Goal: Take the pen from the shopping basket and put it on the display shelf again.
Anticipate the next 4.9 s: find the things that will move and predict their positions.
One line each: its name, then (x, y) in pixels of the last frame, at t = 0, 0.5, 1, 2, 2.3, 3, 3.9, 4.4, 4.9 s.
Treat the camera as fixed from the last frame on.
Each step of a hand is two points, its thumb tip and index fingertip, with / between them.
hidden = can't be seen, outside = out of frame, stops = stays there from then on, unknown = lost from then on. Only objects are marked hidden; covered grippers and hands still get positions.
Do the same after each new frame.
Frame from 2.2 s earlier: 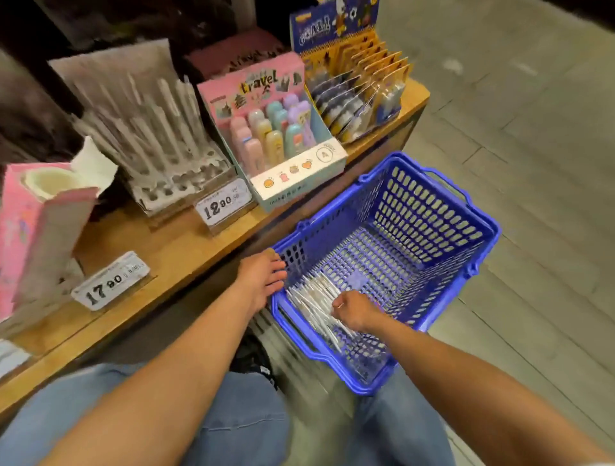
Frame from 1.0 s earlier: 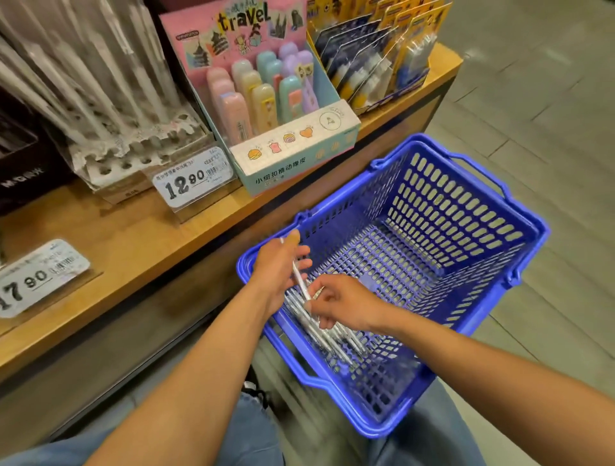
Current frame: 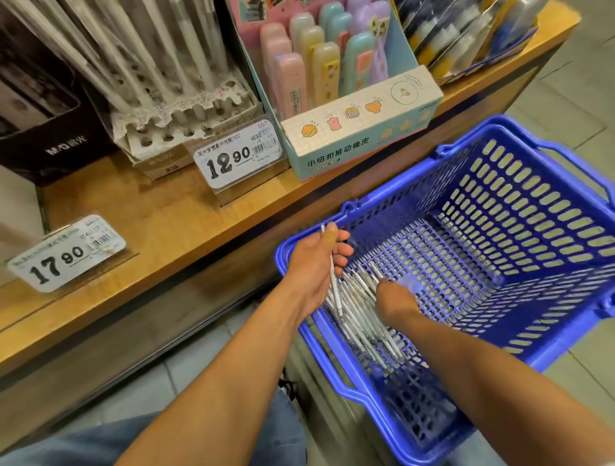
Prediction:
bunch of white pens: (333, 279) (338, 286) (347, 278) (342, 290) (340, 285) (342, 282) (350, 280) (353, 282) (356, 282)
left hand: (333, 225)/(349, 239) (353, 238)/(351, 247) (349, 244)/(351, 248) (364, 241)/(358, 252) (350, 244)/(350, 248) (351, 246)/(353, 249) (357, 246)/(354, 248) stops
right hand: (388, 299)/(392, 280) (376, 289)/(377, 286) (388, 278)/(392, 280) (349, 287)/(361, 283) (361, 275)/(369, 277) (390, 294)/(392, 285) (375, 286)/(377, 291) (363, 299)/(369, 295) (370, 263)/(374, 270)

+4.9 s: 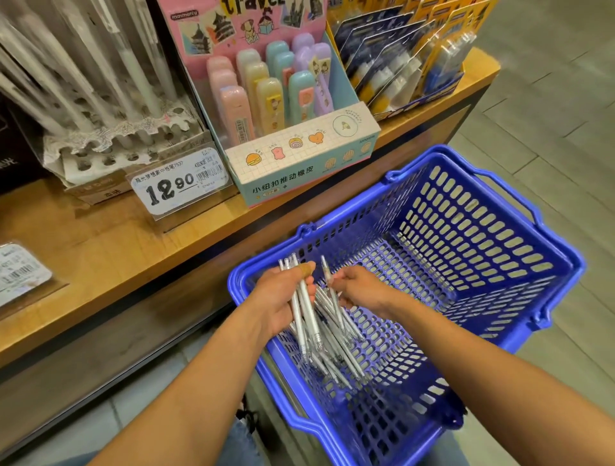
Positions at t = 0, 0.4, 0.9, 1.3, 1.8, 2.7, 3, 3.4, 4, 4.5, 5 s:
left hand: (316, 266)/(313, 273) (326, 271)/(322, 278) (318, 273)/(314, 277) (320, 270)/(315, 277) (333, 262)/(316, 277) (318, 275)/(316, 278) (318, 274)/(315, 280) (327, 264)/(316, 277) (314, 285)/(312, 280) (318, 283)/(313, 280) (325, 275)/(321, 280)
right hand: (330, 283)/(333, 291) (303, 293)/(312, 290) (356, 314)/(353, 309) (351, 308)/(361, 312) (312, 311)/(319, 304) (351, 309)/(351, 306) (346, 305)/(357, 308) (324, 312)/(329, 307) (334, 290)/(337, 293) (340, 310)/(345, 308) (336, 303)/(335, 297)

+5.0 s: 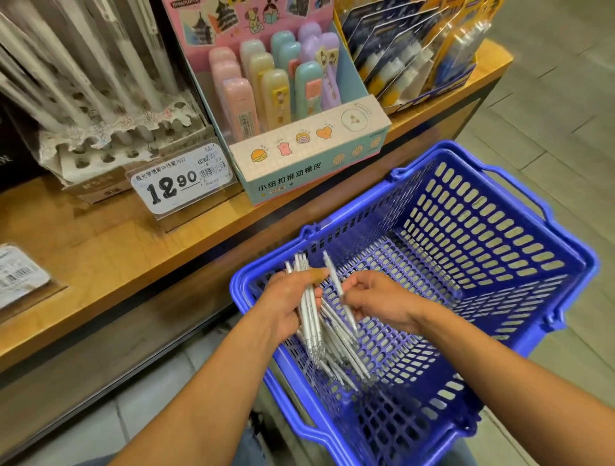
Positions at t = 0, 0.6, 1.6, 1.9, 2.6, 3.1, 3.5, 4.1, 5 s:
left hand: (331, 275)/(327, 279) (321, 290)/(318, 282) (321, 290)/(319, 280) (321, 290)/(319, 280) (329, 278)/(324, 281) (325, 285)/(321, 284) (320, 286)/(320, 281) (321, 287)/(320, 282) (332, 282)/(331, 283)
right hand: (342, 303)/(341, 298) (329, 300)/(336, 305) (345, 313)/(345, 317) (339, 318)/(348, 319) (339, 291)/(341, 291) (330, 289)/(330, 294) (342, 337)/(351, 333) (342, 314)/(346, 326) (326, 276)/(320, 279)

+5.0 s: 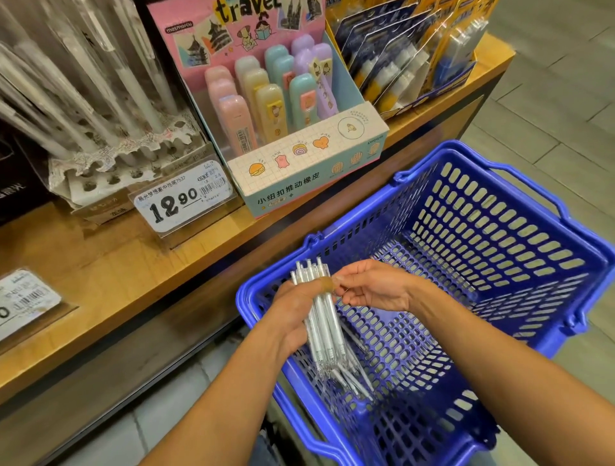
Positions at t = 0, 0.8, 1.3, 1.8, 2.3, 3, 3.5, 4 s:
bunch of white pens: (321, 317) (323, 322) (335, 331) (215, 400) hidden hidden hidden hidden
white pen: hidden (355, 324) (398, 340) outside hidden hidden hidden hidden
left hand: (340, 289)/(339, 290) (340, 290)/(334, 291) (361, 298)/(349, 302) (301, 262)/(291, 269) unknown
right hand: (333, 283)/(328, 287) (350, 318)/(351, 317) (395, 316)/(395, 331) outside unknown

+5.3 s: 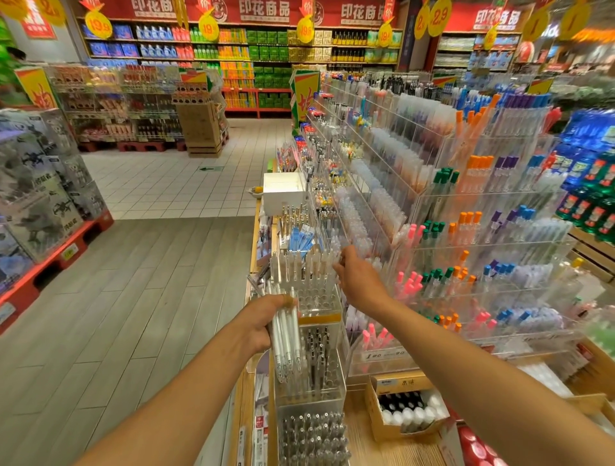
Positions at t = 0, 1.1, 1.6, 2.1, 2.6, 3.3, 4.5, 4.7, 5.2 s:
bunch of white pens: (285, 333) (300, 340) (290, 344) (286, 335) (286, 334) (289, 333) (284, 334) (282, 334) (286, 329)
white pen: hidden (315, 333) (329, 264) (326, 270) (323, 270) hidden hidden hidden hidden
white pen: hidden hidden hidden hidden hidden (310, 315) (313, 272) (312, 272) hidden
left hand: (297, 308)/(297, 309) (316, 308)/(319, 311) (301, 317)/(304, 314) (296, 310)/(298, 309) (300, 308)/(301, 307) (305, 304)/(309, 305) (295, 301)/(295, 302) (297, 300)/(296, 301) (304, 302)/(306, 300)
right hand: (335, 264)/(340, 266) (310, 293)/(309, 302) (345, 234)/(344, 239) (326, 251)/(328, 254) (318, 259)/(325, 261) (309, 278)/(312, 287) (303, 257)/(309, 255) (309, 260)/(316, 261) (282, 285)/(295, 293)

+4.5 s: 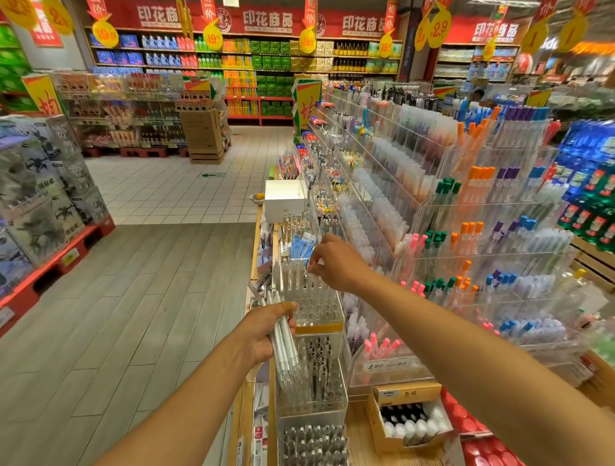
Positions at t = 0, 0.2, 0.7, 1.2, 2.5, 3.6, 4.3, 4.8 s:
bunch of white pens: (285, 344) (284, 344) (288, 339) (292, 346) (277, 336) (280, 334) (274, 337) (276, 338)
white pen: hidden hidden hidden hidden hidden (297, 304) (302, 269) hidden
left hand: (297, 310)/(297, 311) (299, 309)/(299, 310) (306, 311)/(308, 310) (316, 309)/(314, 314) (290, 310)/(294, 310) (297, 308)/(302, 305) (284, 317)/(292, 316) (289, 316)/(291, 308)
right hand: (306, 266)/(312, 264) (311, 269)/(318, 270) (284, 294)/(297, 303) (300, 282)/(304, 290) (306, 271)/(308, 266) (297, 269)/(300, 281) (307, 252)/(303, 253) (291, 264)/(290, 256)

